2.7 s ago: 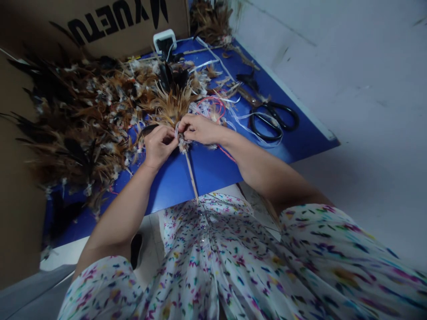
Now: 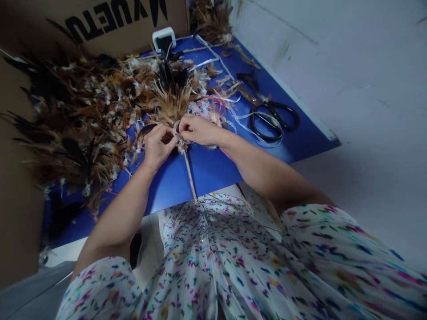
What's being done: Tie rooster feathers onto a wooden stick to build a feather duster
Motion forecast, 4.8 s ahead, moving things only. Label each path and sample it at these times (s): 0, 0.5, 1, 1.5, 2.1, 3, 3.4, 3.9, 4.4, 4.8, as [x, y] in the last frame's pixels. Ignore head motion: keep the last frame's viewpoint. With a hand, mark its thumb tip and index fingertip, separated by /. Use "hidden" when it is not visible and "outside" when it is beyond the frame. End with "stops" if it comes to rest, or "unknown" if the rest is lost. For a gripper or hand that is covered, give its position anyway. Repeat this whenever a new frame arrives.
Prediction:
left hand: [178, 136]/[175, 137] [178, 136]/[175, 137] [180, 139]/[171, 137] [176, 136]/[166, 135] [178, 136]/[168, 135] [174, 133]/[163, 134] [174, 133]/[164, 132] stops
right hand: [184, 134]/[182, 135] [185, 135]/[184, 135] [187, 135]/[186, 135] [187, 136]/[186, 135] [184, 134]/[185, 135] [186, 133]/[186, 132] [180, 127]/[186, 123] [182, 126]/[185, 123] [183, 126]/[188, 117] [181, 128]/[186, 119]

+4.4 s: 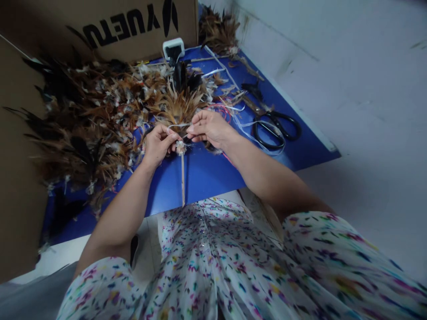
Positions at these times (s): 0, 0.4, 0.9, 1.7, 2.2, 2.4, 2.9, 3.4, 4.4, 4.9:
white tying string: [181, 127] [182, 126] [182, 135] stops
left hand: [181, 133]/[172, 136] [184, 136]/[171, 134] [187, 139]/[178, 140] [185, 137]/[179, 138] [187, 138]/[179, 139] [186, 137]/[178, 139] [186, 136]/[176, 136] [184, 136]/[170, 134] [179, 141]/[178, 136] [179, 139]/[184, 140]
right hand: [188, 130]/[194, 121] [187, 132]/[192, 123] [183, 137]/[184, 131] [184, 135]/[183, 134] [187, 135]/[178, 133] [186, 137]/[178, 136] [185, 136]/[179, 139] [184, 138]/[181, 139] stops

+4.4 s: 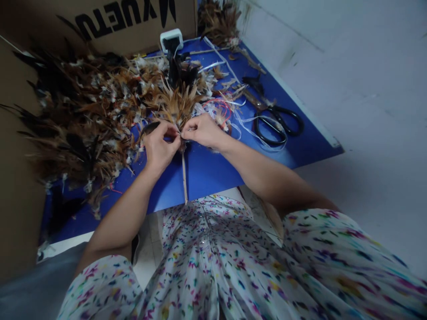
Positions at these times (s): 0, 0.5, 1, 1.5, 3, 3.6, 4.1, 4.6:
left hand: [178, 138]/[177, 133] [178, 136]/[182, 137] [177, 136]/[180, 138] [178, 137]/[180, 136] [176, 142]/[177, 142] [178, 143]/[177, 144] [178, 143]/[178, 144] [178, 135]/[180, 132]
right hand: [184, 135]/[182, 137] [185, 136]/[182, 137] [185, 134]/[183, 136] [184, 135]/[183, 138] [187, 137]/[185, 138] [191, 138]/[188, 139] [193, 138]/[190, 139] [252, 112]/[253, 105]

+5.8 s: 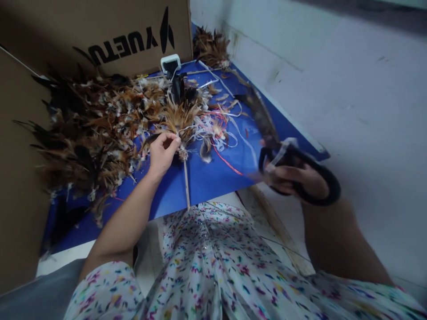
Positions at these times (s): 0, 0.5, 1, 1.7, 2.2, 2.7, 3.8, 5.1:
feather duster on wooden stick: [181, 128] [181, 129] [180, 128] [181, 127] [182, 127] [182, 127] [180, 128] [173, 112]
large black-handled scissors: [242, 148] [216, 187] [212, 182] [207, 177] [214, 173] [245, 131] stops
left hand: [180, 139]/[177, 140] [181, 138]/[176, 140] [182, 137]/[177, 141] [182, 140]/[177, 143] [173, 133]/[169, 137] [190, 150]/[189, 151] [182, 148]/[179, 154] [171, 136]/[173, 139]

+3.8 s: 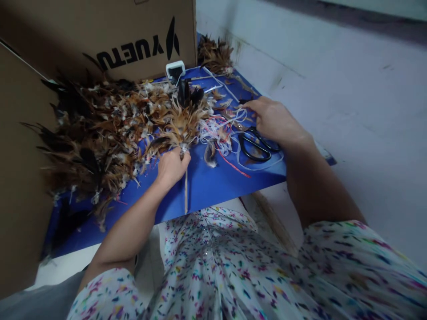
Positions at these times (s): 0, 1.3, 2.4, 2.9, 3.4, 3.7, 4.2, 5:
feather duster on wooden stick: [185, 132] [178, 116] [182, 124] [181, 123] [180, 123] [180, 123] [180, 123] [181, 118]
brown and black feather bunch: hidden hidden hidden hidden hidden hidden [30, 128] [162, 94]
left hand: [186, 152]/[183, 158] [175, 140]/[177, 143] [98, 164]/[85, 174] [69, 159]/[68, 167] unknown
right hand: [259, 115]/[242, 108] [180, 146]/[185, 153] stops

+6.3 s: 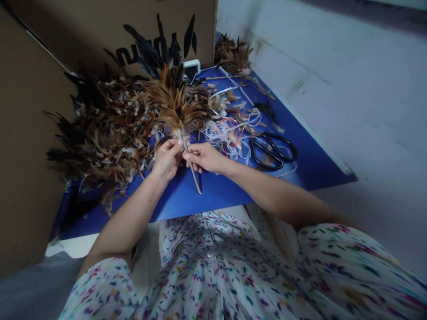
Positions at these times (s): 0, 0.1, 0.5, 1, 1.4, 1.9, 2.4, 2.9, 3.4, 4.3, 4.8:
feather duster on wooden stick: [183, 117] [183, 118] [183, 118] [185, 114] [190, 115] [192, 116] [195, 114] [202, 106] [200, 105] stops
brown and black feather bunch: [168, 92] [169, 92] [175, 92] [181, 92] [188, 93] [192, 93] [198, 91] [205, 86] [204, 84] [201, 85] [201, 83]
left hand: [187, 140]/[180, 145] [187, 140]/[180, 145] [188, 140]/[182, 143] [191, 141]/[183, 143] [194, 144]/[182, 143] [194, 145]/[183, 143] [194, 145]/[187, 144] [200, 153]/[194, 138] [134, 132]/[135, 129] [121, 146]/[123, 145] [140, 129]/[141, 134]
right hand: [183, 157]/[188, 163] [184, 158]/[188, 164] [177, 160]/[188, 165] [186, 138]/[194, 148] [186, 140]/[194, 149] [187, 141]/[194, 149] [185, 138]/[198, 147] [191, 133]/[199, 139] [194, 133]/[203, 137] [193, 135]/[200, 139] [192, 136]/[200, 139]

